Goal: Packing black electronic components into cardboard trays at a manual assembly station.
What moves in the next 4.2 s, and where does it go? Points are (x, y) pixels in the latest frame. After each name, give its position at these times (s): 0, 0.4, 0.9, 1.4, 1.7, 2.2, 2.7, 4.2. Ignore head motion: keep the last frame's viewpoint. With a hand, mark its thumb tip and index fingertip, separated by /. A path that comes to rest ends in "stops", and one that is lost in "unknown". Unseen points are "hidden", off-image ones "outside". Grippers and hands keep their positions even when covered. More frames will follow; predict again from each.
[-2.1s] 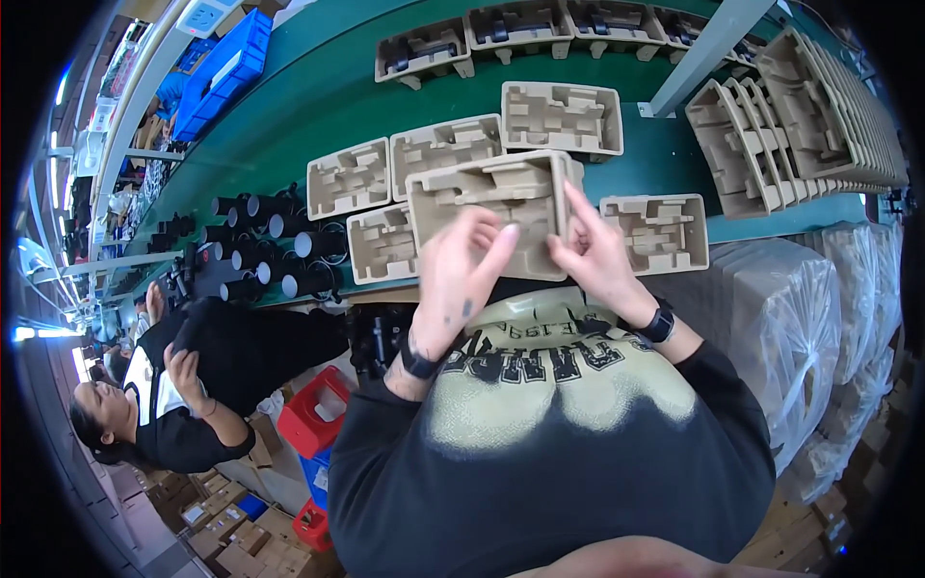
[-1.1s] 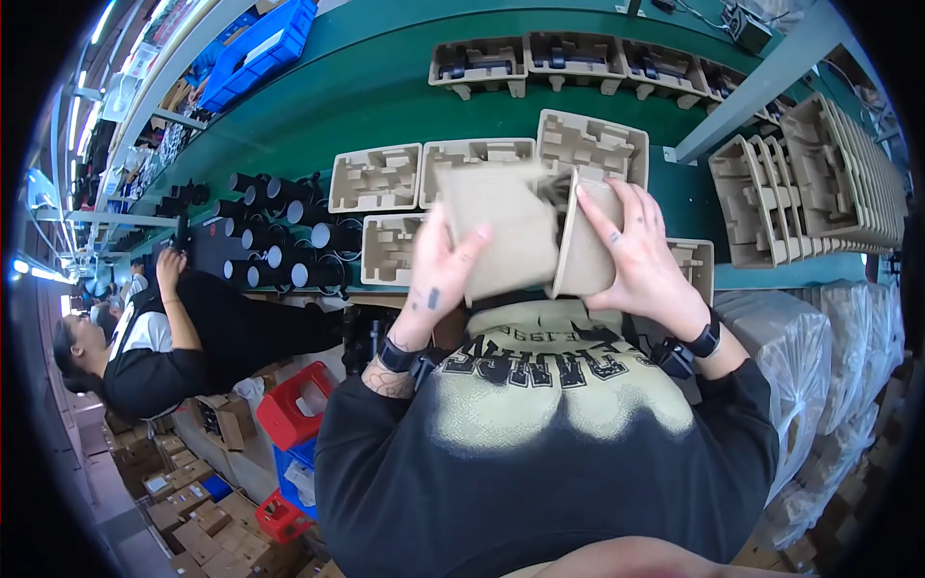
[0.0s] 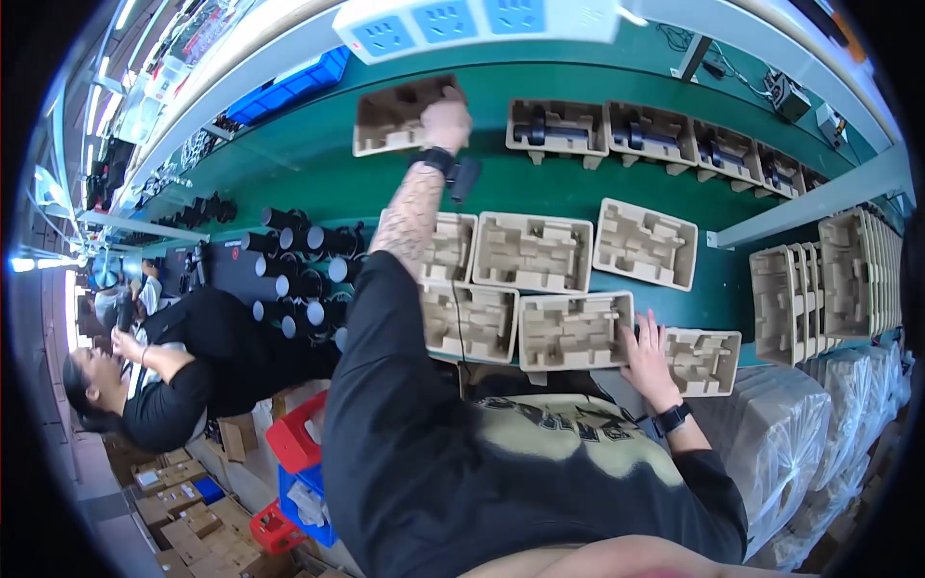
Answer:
molded cardboard tray: (405, 116) (462, 117) (380, 138) stops
molded cardboard tray: (575, 331) (581, 330) (511, 317) stops
black microphone with ring mount: hidden (391, 307) (360, 293) (327, 277) (435, 299) (501, 116) (488, 137) (537, 126)
black microphone with ring mount: hidden hidden (361, 300) (361, 300) (361, 300) (361, 300) (377, 306) (400, 239)
black microphone with ring mount: hidden hidden hidden (341, 338) (341, 338) (341, 338) hidden (388, 309)
left hand: (460, 109)/(449, 101) (528, 135)/(515, 125) (361, 231)/(343, 206) (309, 290)/(291, 281) (347, 285)/(379, 280) (388, 295)/(412, 294) (387, 309)/(374, 286) (338, 326)/(359, 326)
right hand: (626, 368)/(625, 323) (619, 369)/(636, 329) (573, 282)/(569, 252) (468, 265)/(461, 236) (396, 301)/(396, 235) (498, 123)/(484, 95) (489, 137)/(483, 119) (397, 332)/(392, 299)

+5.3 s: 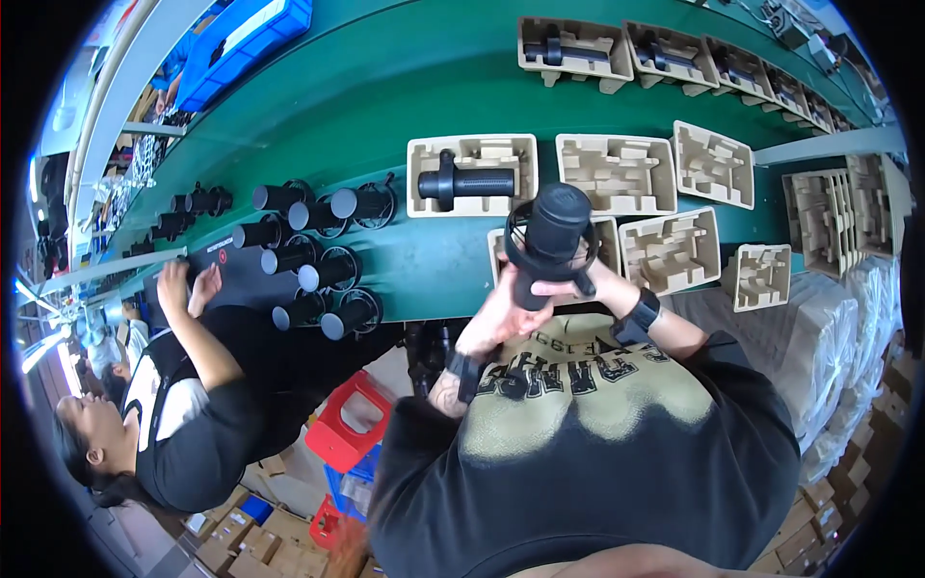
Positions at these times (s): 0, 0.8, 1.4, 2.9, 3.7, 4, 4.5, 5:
black microphone with ring mount: (549, 243) (614, 173) (605, 177) stops
black microphone with ring mount: (363, 204) (373, 198) (360, 222) (680, 254) (655, 261) (664, 247) stops
black microphone with ring mount: hidden hidden hidden hidden (362, 324) (362, 324) (349, 314) (475, 327)
left hand: (497, 265)/(505, 264) (373, 195)/(340, 189) (351, 225)/(317, 230) (619, 278)/(616, 289) (581, 266)/(591, 250) (529, 265)/(536, 248) (338, 305)/(310, 308) (434, 335)/(456, 326)
right hand: (542, 289)/(532, 236) (627, 179)/(620, 157) (613, 167)/(615, 150) (685, 280)/(699, 241) (678, 284)/(674, 253) (683, 243)/(677, 212) (677, 242)/(675, 220) (649, 298)/(643, 259)

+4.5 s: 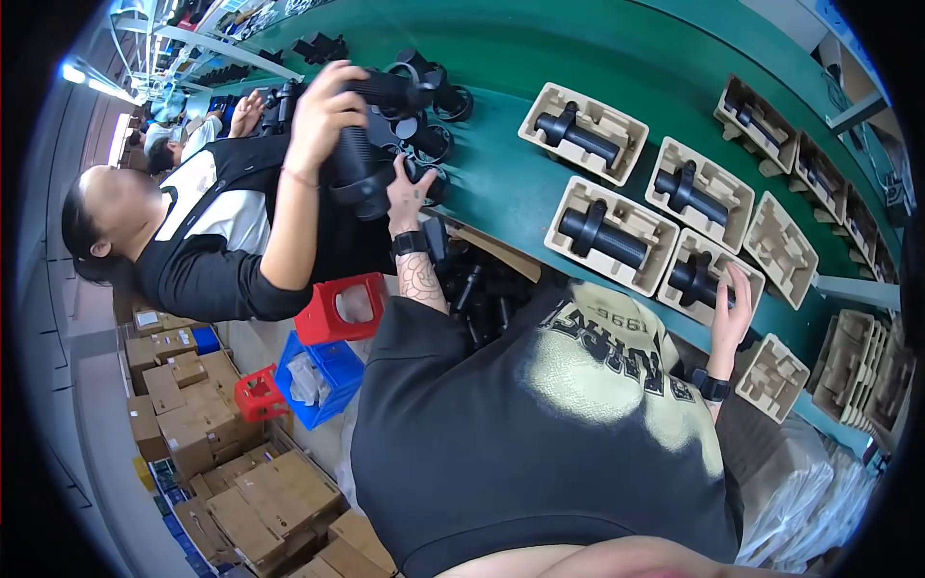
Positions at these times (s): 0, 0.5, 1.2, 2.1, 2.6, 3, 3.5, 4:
black microphone with ring mount: (423, 182) (518, 256) (768, 237) (772, 242) (788, 258) stops
black microphone with ring mount: hidden (489, 97) (489, 97) (504, 104) (506, 92) (743, 331) (766, 367) (772, 379)
left hand: (419, 170)/(393, 160) (481, 240)/(503, 246) (597, 238)/(610, 265) (508, 119)/(521, 96) (487, 139)/(512, 134) (624, 247)/(628, 242) (628, 196)/(633, 198) (654, 145)/(637, 141)
right hand: (722, 283)/(729, 264) (676, 312)/(687, 276) (765, 268)/(786, 243) (780, 264)/(781, 250) (681, 300)/(719, 250) (757, 351)/(779, 335) (781, 389)/(790, 367) (750, 219)/(759, 222)

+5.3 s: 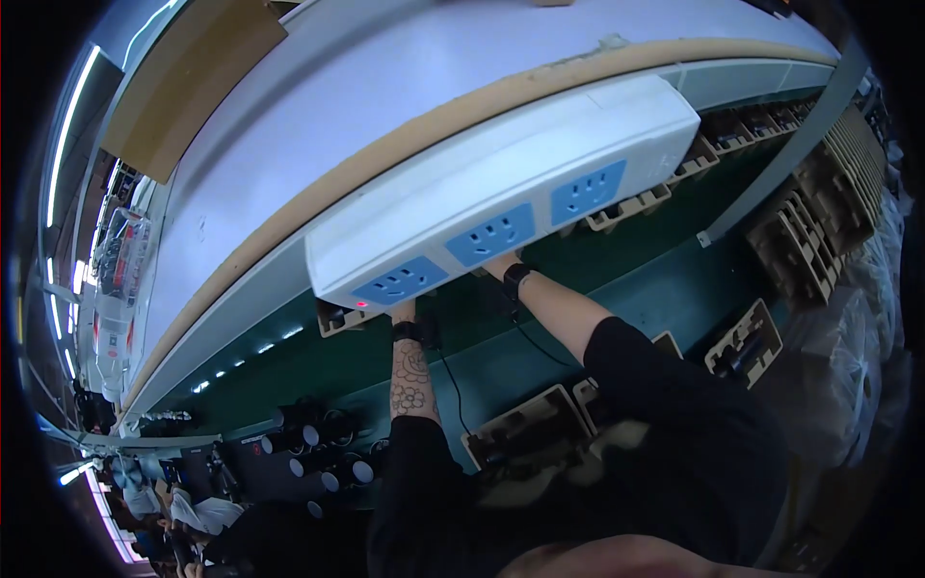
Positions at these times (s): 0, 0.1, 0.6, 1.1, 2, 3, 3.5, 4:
molded cardboard tray: (636, 368) (636, 368) (636, 368) (636, 368) (636, 368) (595, 380) (591, 379) (369, 395)
molded cardboard tray: (351, 316) (344, 318) (363, 298) (355, 322) (371, 315) stops
molded cardboard tray: (529, 431) (529, 431) (529, 431) (529, 431) (529, 431) (492, 445) (478, 432) (264, 471)
molded cardboard tray: (743, 344) (743, 344) (743, 344) (737, 350) (742, 323) (688, 312) (690, 325) (560, 292)
black microphone with ring mount: hidden hidden (360, 302) (349, 328) (369, 317) stops
black microphone with ring mount: (520, 438) (520, 438) (520, 438) (520, 438) (520, 438) (472, 450) (471, 436) (258, 472)
black microphone with ring mount: (618, 399) (618, 399) (618, 399) (618, 399) (618, 399) (587, 391) (583, 389) (364, 410)
black microphone with ring mount: (740, 351) (740, 351) (740, 351) (734, 353) (739, 326) (685, 318) (691, 333) hidden
left hand: (401, 280)/(384, 268) (400, 282)/(381, 268) (411, 293)/(402, 275) (401, 311)/(392, 297) (450, 475)/(457, 457) (546, 407)/(545, 420) (547, 402)/(533, 402) (307, 430)/(300, 428)
right hand: (473, 233)/(471, 230) (473, 236)/(470, 234) (518, 246)/(514, 235) (717, 357)/(713, 346) (716, 345)/(721, 333) (646, 356)/(650, 338) (649, 364)/(653, 350) (463, 372)/(465, 338)

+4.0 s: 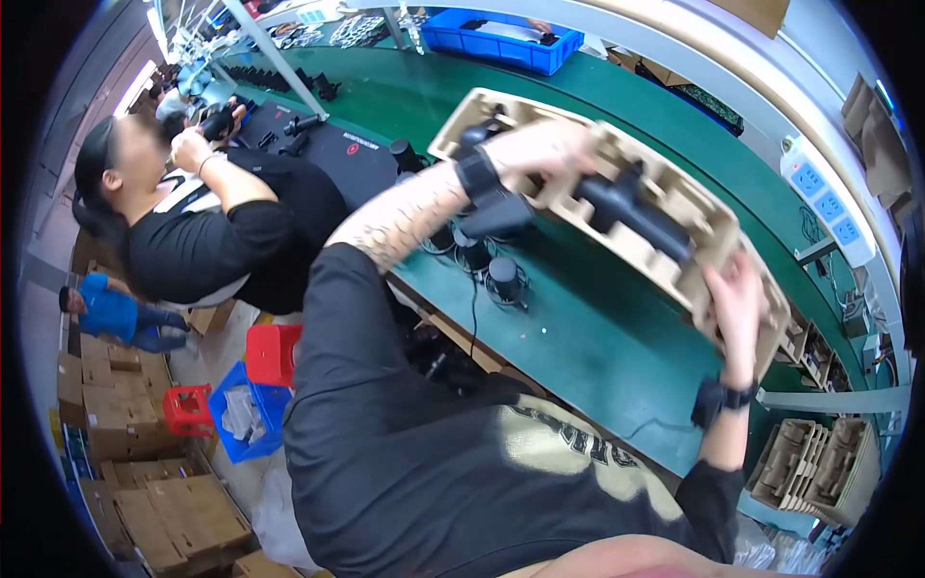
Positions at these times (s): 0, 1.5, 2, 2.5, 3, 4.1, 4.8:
molded cardboard tray: (643, 210) (485, 122) (542, 129) stops
molded cardboard tray: (506, 142) (421, 108) (458, 94) stops
molded cardboard tray: (744, 303) (543, 136) (605, 164) stops
black microphone with ring mount: (484, 136) (419, 101) (439, 102) (475, 105) stops
black microphone with ring mount: (632, 211) (487, 121) (506, 124) (538, 129) stops
black microphone with ring mount: hidden (551, 133) (600, 164) stops
molded cardboard tray: hidden hidden hidden hidden (835, 484) (775, 463) (634, 404)
nested molded cardboard trays: hidden hidden hidden (830, 460) (829, 480) (726, 492) (653, 377)
left hand: (606, 171)/(589, 163) (458, 113)/(460, 108) (461, 133)/(466, 130) (563, 311)/(583, 299) (662, 459)/(669, 447) (719, 404)/(732, 374) (626, 333)/(614, 333)
right hand: (714, 267)/(727, 257) (514, 133)/(519, 121) (663, 328)/(667, 317) (734, 508)/(744, 543) (806, 490)/(823, 507) (786, 516)/(800, 496) (695, 392)/(709, 383)

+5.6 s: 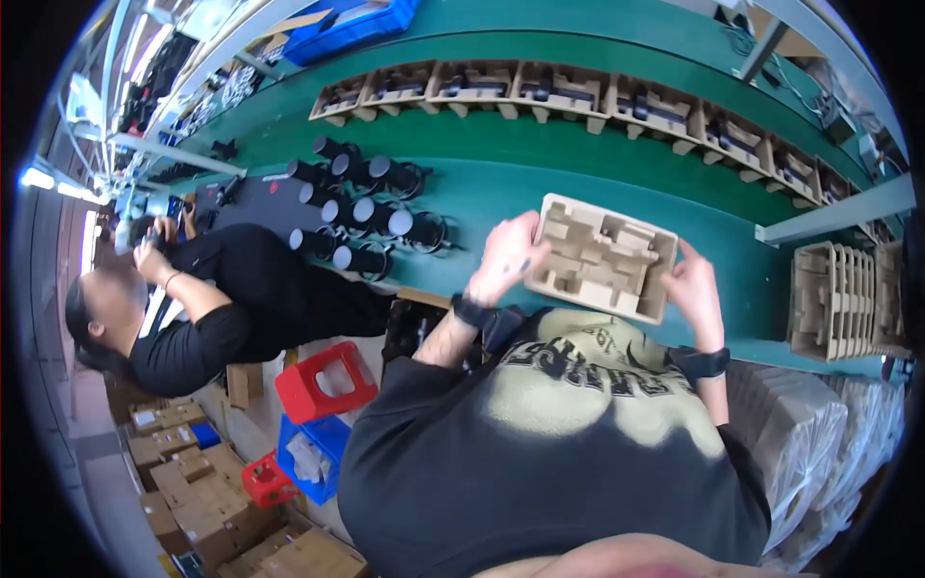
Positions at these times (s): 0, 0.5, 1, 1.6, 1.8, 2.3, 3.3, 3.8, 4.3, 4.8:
molded cardboard tray: (600, 282) (570, 303) (590, 275) (613, 282) (619, 283) (607, 257) stops
nested molded cardboard trays: (603, 257) (607, 244) (516, 164) (516, 140) (517, 160) (494, 206) (481, 217) (480, 218) (485, 238) (556, 284)
left hand: (546, 250)/(538, 246) (534, 222)/(524, 223) (435, 165)/(438, 167) (523, 121)/(505, 94) (526, 170)/(515, 139) (465, 196)/(448, 203) (441, 216)/(426, 218) (436, 221)/(424, 224) (431, 238)/(418, 240) (487, 236)/(477, 227)
right hand: (675, 277)/(681, 242) (691, 275)/(695, 232) (640, 297)/(645, 291) (658, 304)/(662, 294) (659, 303)/(661, 293) (676, 287)/(662, 300) (713, 299)/(688, 318) (714, 298)/(687, 316) (709, 300)/(702, 295) (632, 288)/(654, 251)

